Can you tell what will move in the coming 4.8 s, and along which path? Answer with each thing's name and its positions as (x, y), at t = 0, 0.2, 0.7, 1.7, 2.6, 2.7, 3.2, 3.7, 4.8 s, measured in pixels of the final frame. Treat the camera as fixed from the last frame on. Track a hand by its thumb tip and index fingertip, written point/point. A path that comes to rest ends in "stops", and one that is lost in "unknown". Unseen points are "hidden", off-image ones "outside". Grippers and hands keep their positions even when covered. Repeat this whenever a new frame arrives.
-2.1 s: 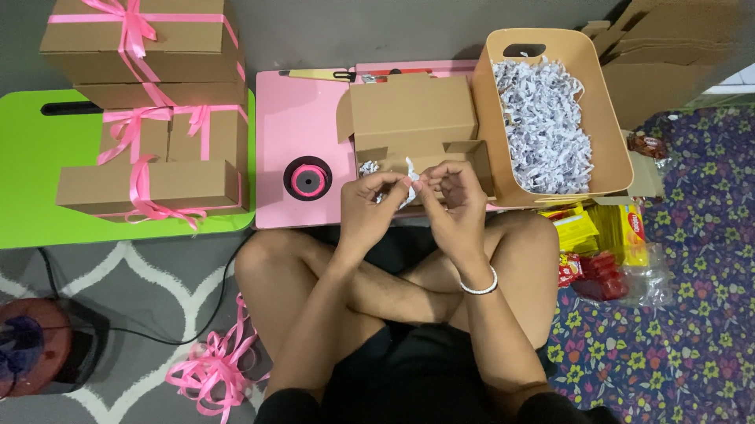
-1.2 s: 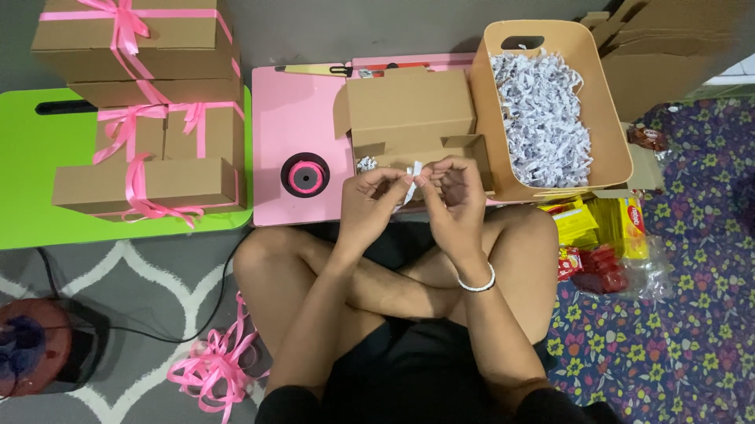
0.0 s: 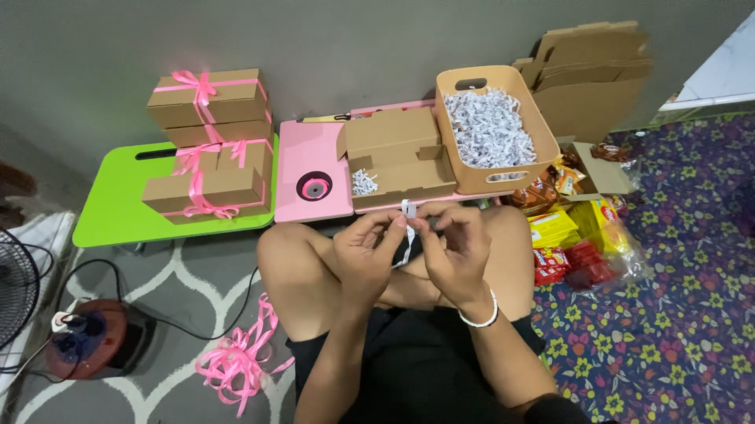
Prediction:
white shredded paper strip: (409, 231) (415, 239) (414, 232) (414, 238) (414, 241) (415, 243) (398, 238) (408, 235) (378, 233)
left hand: (407, 221)/(408, 219) (416, 228)/(416, 222) (409, 225)/(409, 222) (413, 223)/(412, 218) (411, 218)/(412, 215) (411, 218)/(416, 216) (391, 213)/(393, 211) (401, 219)/(403, 217) (369, 214)/(373, 211)
right hand: (414, 221)/(437, 228) (420, 229)/(448, 233) (416, 223)/(440, 215) (418, 224)/(444, 224) (419, 222)/(438, 216) (420, 222)/(442, 219) (429, 217)/(428, 215) (426, 207)/(423, 197) (406, 184)/(413, 180)

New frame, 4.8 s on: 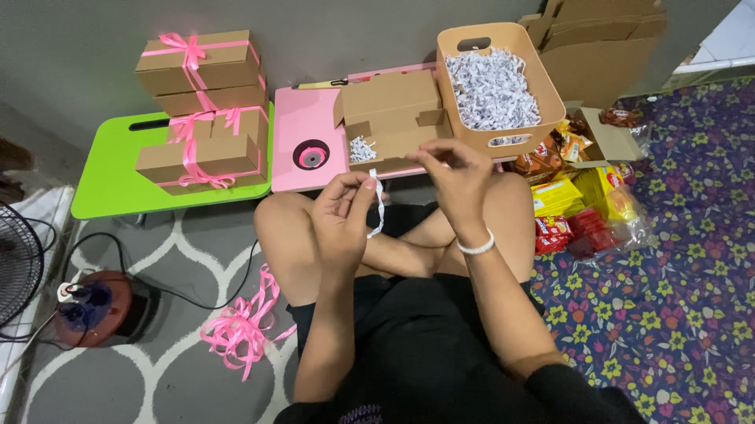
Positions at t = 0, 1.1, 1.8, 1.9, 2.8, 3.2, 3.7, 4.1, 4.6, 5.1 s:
white shredded paper strip: (380, 204) (404, 196) (402, 202) (399, 201) (406, 191) (398, 192) (399, 192) (399, 200) stops
left hand: (370, 183)/(376, 180) (398, 202)/(405, 180) (399, 216)/(417, 186) (396, 218)/(415, 189) (405, 197)/(408, 190) (396, 194)/(402, 200) (392, 195)/(402, 206) (398, 198)/(402, 199) (398, 199)/(400, 197) (403, 203)/(401, 202)
right hand: (412, 154)/(419, 149) (413, 173)/(421, 136) (419, 177)/(414, 169) (421, 179)/(418, 174) (413, 195)/(406, 189) (406, 195)/(399, 190) (406, 190)/(399, 196) (416, 191)/(402, 194) (408, 192)/(399, 196) (410, 198)/(402, 199)

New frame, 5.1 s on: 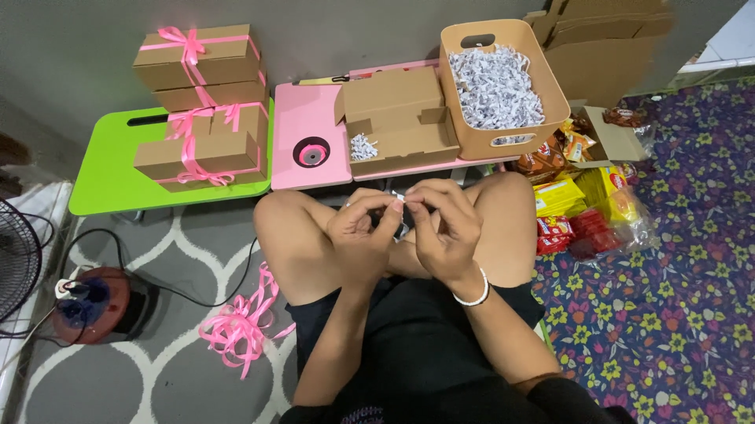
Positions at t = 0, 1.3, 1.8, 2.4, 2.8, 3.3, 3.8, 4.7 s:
white shredded paper strip: (399, 201) (404, 203) (391, 215) (370, 203) (383, 213) (418, 213) (403, 230) (374, 217)
left hand: (404, 203)/(402, 202) (405, 204)/(405, 204) (393, 199)/(394, 197) (363, 186)/(368, 185) (342, 172)/(342, 163) (430, 210)/(421, 192) (382, 206)/(364, 156) (318, 160)/(335, 143)
right hand: (411, 199)/(403, 199) (424, 177)/(416, 172) (428, 166)/(418, 161) (384, 121)/(381, 86) (399, 186)/(367, 182) (422, 173)/(406, 162) (419, 197)/(388, 177) (379, 220)/(371, 207)

